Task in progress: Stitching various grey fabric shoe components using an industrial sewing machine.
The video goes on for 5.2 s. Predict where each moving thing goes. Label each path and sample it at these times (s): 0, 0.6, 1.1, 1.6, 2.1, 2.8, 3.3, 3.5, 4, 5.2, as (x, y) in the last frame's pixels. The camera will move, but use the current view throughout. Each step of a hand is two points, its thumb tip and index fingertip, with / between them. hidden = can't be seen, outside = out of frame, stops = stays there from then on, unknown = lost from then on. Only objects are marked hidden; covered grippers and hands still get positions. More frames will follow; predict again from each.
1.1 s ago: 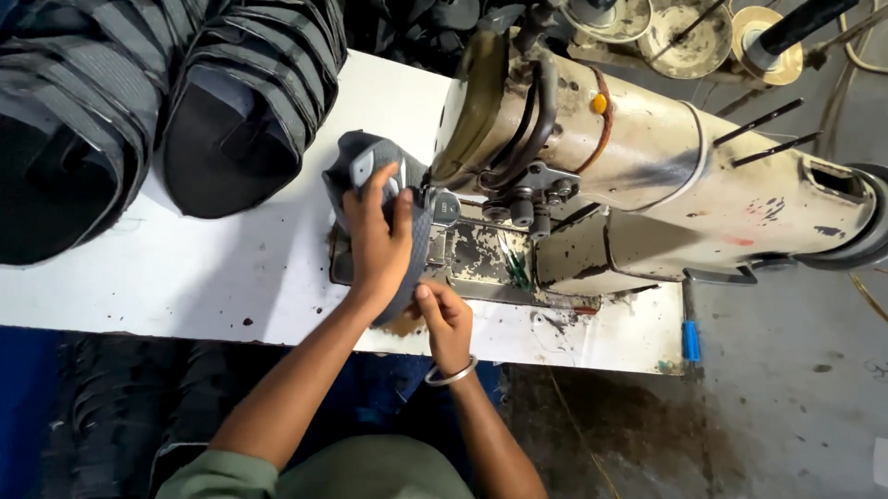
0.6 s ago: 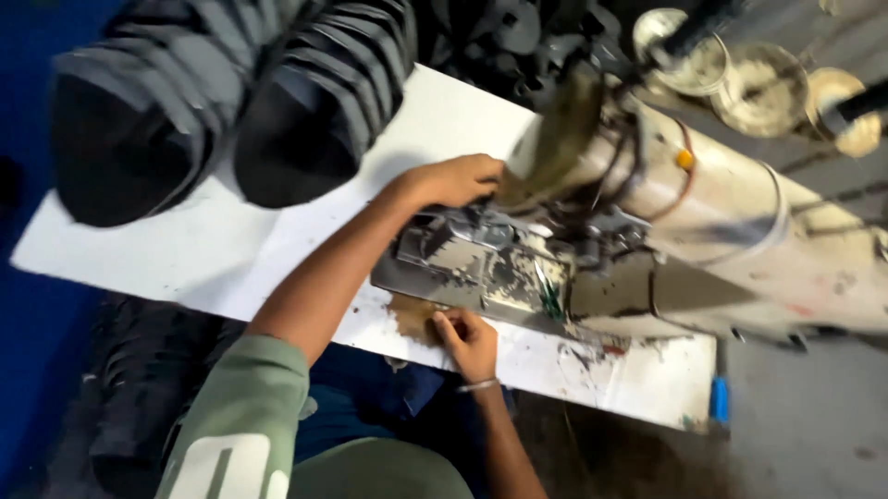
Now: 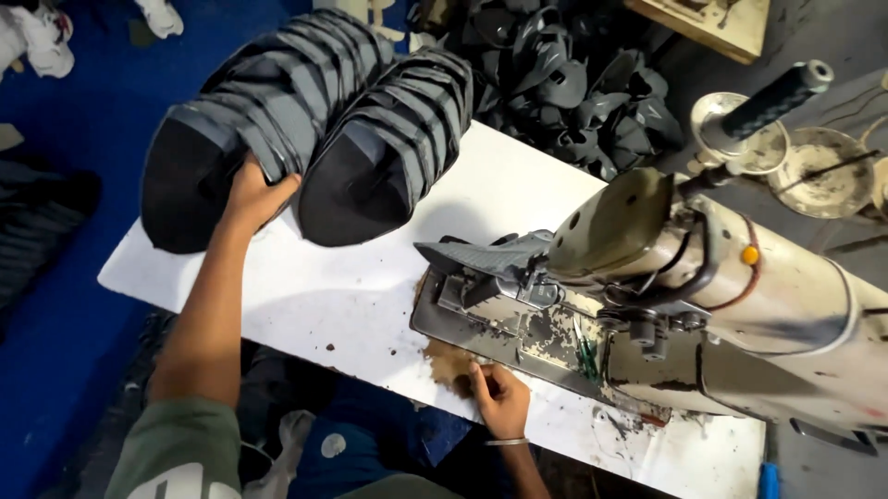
grey and black fabric shoe upper: (208, 169) (350, 344) (374, 345) (467, 385) (435, 371) (512, 278) (525, 298) (520, 292) (516, 270) (503, 304)
left hand: (294, 173)/(264, 138) (409, 369)/(393, 335) (417, 385)/(427, 354) (429, 415)/(421, 385) (442, 450)/(451, 407) (514, 326)/(515, 290) (518, 290)/(522, 258) (515, 296)/(518, 262) (519, 296)/(519, 265) (478, 335)/(488, 291)
right hand: (475, 365)/(477, 376) (480, 366)/(483, 370) (495, 373)/(495, 374) (448, 437)/(461, 404) (467, 417)/(459, 404) (520, 331)/(537, 329) (775, 413)/(805, 426) (732, 409)/(759, 417) (549, 312)/(574, 291) (504, 339)/(496, 314)

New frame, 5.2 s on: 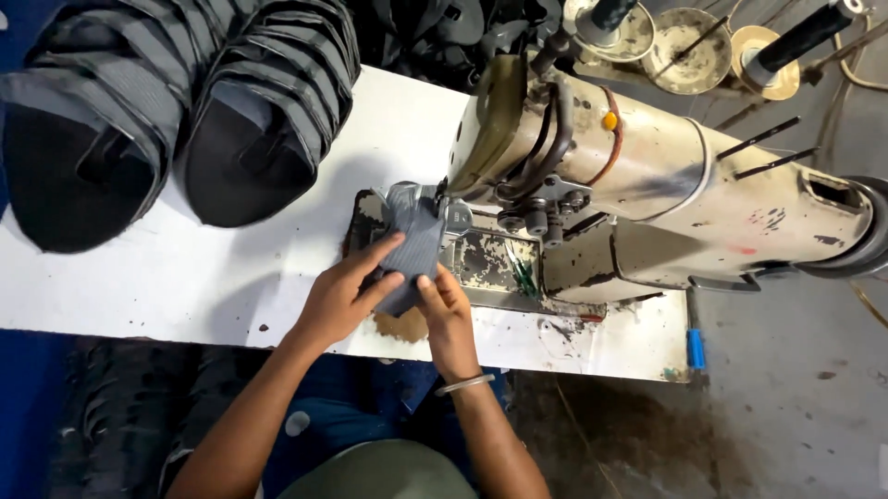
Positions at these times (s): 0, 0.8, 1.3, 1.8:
grey and black fabric shoe upper: (411, 243) (412, 213) (398, 209) (398, 213)
left hand: (398, 280)/(398, 235) (414, 221)/(401, 178) (400, 260)/(402, 224) (418, 224)/(411, 184)

